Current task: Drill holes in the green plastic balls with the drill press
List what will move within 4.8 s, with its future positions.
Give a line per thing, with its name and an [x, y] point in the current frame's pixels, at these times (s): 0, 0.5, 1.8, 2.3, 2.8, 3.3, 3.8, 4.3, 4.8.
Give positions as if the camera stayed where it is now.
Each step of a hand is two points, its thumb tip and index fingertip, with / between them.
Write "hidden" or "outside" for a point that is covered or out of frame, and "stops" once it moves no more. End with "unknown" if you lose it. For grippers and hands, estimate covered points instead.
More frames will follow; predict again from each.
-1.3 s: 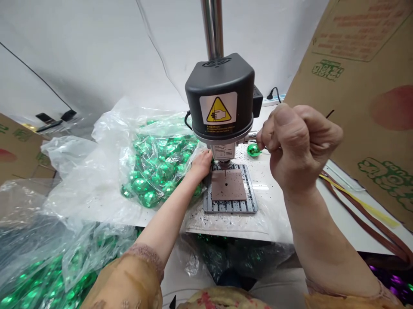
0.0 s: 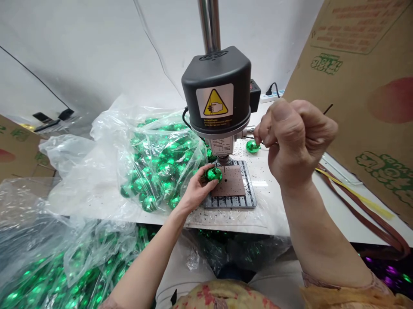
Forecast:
shiny green plastic ball: [214, 175] [218, 177] [226, 176] [226, 176] [227, 176] [227, 176] hidden hidden hidden
left hand: [219, 179]/[214, 165] [219, 178]/[217, 170] [231, 181]/[224, 168] [231, 181]/[224, 168] [231, 181]/[224, 169] [231, 182]/[221, 170] [233, 260]/[243, 250] [211, 184]/[217, 185] [216, 158]/[218, 151]
right hand: [273, 108]/[280, 146] [272, 105]/[278, 144] [267, 118]/[273, 158] [263, 140]/[282, 171] [262, 150]/[284, 175] unknown

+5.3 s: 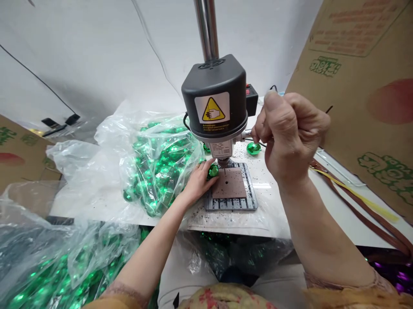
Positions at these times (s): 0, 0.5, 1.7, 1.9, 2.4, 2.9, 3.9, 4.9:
shiny green plastic ball: [213, 170] [216, 175] [229, 179] [228, 179] [228, 179] [226, 178] [241, 247] hidden
shiny green plastic ball: hidden [211, 159] [211, 159] [211, 159] [211, 159] [211, 159] [211, 159] [217, 166]
left hand: [216, 177]/[216, 164] [219, 176]/[212, 167] [233, 186]/[225, 170] [233, 186]/[225, 171] [233, 186]/[225, 171] [233, 186]/[225, 171] [242, 258]/[251, 248] [218, 160]/[217, 154]
right hand: [267, 99]/[273, 135] [267, 98]/[270, 136] [261, 85]/[273, 129] [263, 101]/[271, 144] [263, 135]/[277, 167] [259, 150]/[281, 175] [262, 92]/[277, 135] [266, 94]/[275, 136]

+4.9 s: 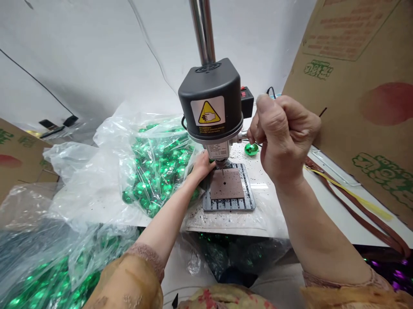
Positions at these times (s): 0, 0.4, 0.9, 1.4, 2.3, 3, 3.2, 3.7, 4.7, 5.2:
shiny green plastic ball: [213, 167] [216, 170] [225, 177] [225, 182] [224, 180] [222, 180] [221, 180] [220, 182] hidden hidden
left hand: [216, 161]/[215, 155] [217, 169]/[212, 162] [227, 183]/[223, 169] [229, 186]/[222, 173] [230, 186]/[222, 173] [230, 186]/[222, 174] [230, 186]/[221, 173] [229, 186]/[220, 174] [247, 206]/[253, 210] [266, 143]/[267, 141]
right hand: [257, 99]/[268, 139] [258, 100]/[269, 139] [260, 101]/[269, 141] [259, 99]/[267, 141] [259, 136]/[268, 167] [253, 151]/[272, 175] [252, 158]/[271, 178] [251, 92]/[264, 134] [253, 85]/[265, 130] [253, 85]/[266, 130]

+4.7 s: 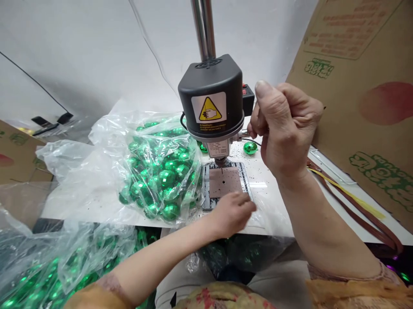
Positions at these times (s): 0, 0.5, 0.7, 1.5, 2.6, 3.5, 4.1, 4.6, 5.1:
shiny green plastic ball: [250, 148] [251, 144] [247, 150] [222, 189] [222, 174] [221, 176] stops
drill press feed lever with red grip: [250, 133] [257, 129] [260, 128] [255, 133] [255, 132] [252, 132] [252, 130] [251, 136] [250, 139]
left hand: [247, 205]/[252, 209] [266, 142]/[266, 140] [276, 148]/[272, 145] [219, 192]/[221, 181] [224, 180]/[217, 167] [226, 180]/[217, 166] [230, 186]/[222, 171] stops
right hand: [257, 80]/[268, 127] [257, 80]/[269, 127] [263, 80]/[269, 127] [265, 78]/[268, 128] [267, 75]/[270, 125] [257, 82]/[269, 125] [257, 59]/[262, 108] [259, 121]/[266, 159] [256, 142]/[272, 169]

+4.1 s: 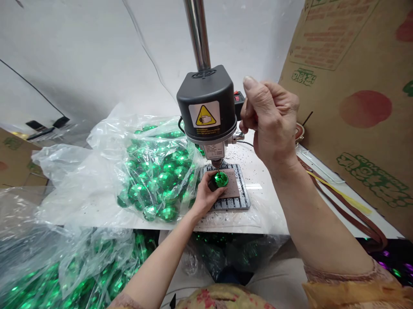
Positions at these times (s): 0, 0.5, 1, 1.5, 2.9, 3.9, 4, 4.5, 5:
shiny green plastic ball: [221, 179] [221, 180] [221, 180] [222, 179] [233, 250] hidden hidden hidden hidden
shiny green plastic ball: hidden hidden hidden hidden hidden [195, 178] [194, 178] [211, 176] [218, 176]
drill press feed lever with red grip: [243, 134] [242, 139] [242, 142] [242, 143] [238, 138] [240, 139] stops
left hand: [227, 187]/[218, 173] [227, 186]/[219, 173] [227, 187]/[219, 173] [228, 187]/[219, 173] [234, 266]/[242, 256] [197, 176]/[199, 172] [196, 175]/[196, 169] [211, 178]/[214, 170] [220, 176]/[217, 167]
right hand: [244, 75]/[251, 114] [248, 126]/[256, 159] [247, 144]/[263, 169] [247, 153]/[266, 173] [247, 104]/[260, 139] [250, 109]/[258, 142] [250, 108]/[258, 142] [252, 111]/[256, 141] [249, 108]/[259, 142]

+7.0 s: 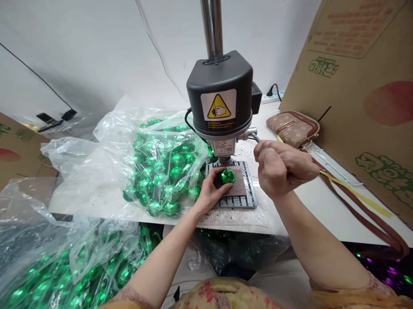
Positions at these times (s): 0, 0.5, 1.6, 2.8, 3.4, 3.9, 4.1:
drill press feed lever with red grip: [258, 140] [258, 137] [258, 135] [264, 134] [275, 127] [302, 131] [299, 140]
left hand: [233, 182]/[225, 169] [233, 182]/[225, 169] [199, 179]/[199, 174] [211, 172]/[214, 170] unknown
right hand: [260, 151]/[280, 174] [269, 134]/[279, 166] [274, 105]/[278, 143] [274, 111]/[279, 147] [250, 119]/[269, 133] [278, 111]/[295, 147] [278, 112]/[288, 149]

